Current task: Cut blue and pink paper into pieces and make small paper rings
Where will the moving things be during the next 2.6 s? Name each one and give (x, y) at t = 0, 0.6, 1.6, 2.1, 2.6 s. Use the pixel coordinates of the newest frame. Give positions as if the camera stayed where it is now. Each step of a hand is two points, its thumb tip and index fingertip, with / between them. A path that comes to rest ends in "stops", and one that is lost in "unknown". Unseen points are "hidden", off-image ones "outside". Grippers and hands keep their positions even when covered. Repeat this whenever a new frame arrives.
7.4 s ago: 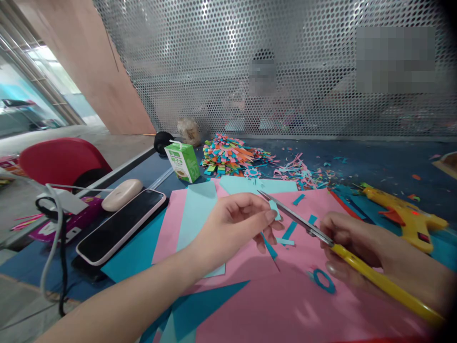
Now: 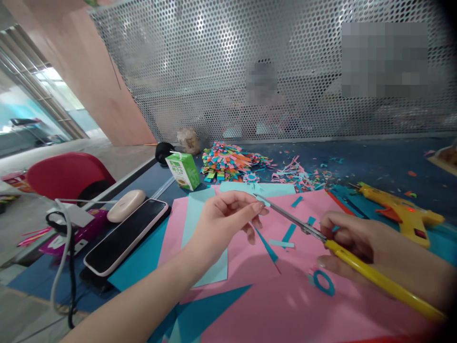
scissors with yellow and red handles: (313, 232) (311, 231) (342, 182) (377, 179) (435, 175)
small light blue paper piece: (263, 201) (264, 203) (272, 219) hidden hidden
teal paper ring: (323, 282) (323, 282) (323, 282) (312, 256) (292, 254)
left hand: (272, 201)/(263, 212) (275, 204)/(265, 213) (291, 171)/(293, 171) (338, 281)/(323, 218) (297, 258)/(312, 242)
right hand: (312, 259)/(326, 252) (305, 259)/(327, 250) (334, 188)/(342, 199) unknown

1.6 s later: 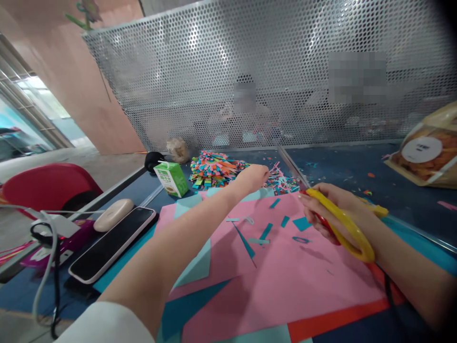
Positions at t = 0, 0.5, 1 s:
scissors with yellow and red handles: (304, 185) (325, 182) (356, 177)
teal paper ring: (301, 240) (283, 251) (268, 251)
left hand: (270, 176)/(272, 176) (300, 269)/(290, 216) (271, 253)/(282, 238)

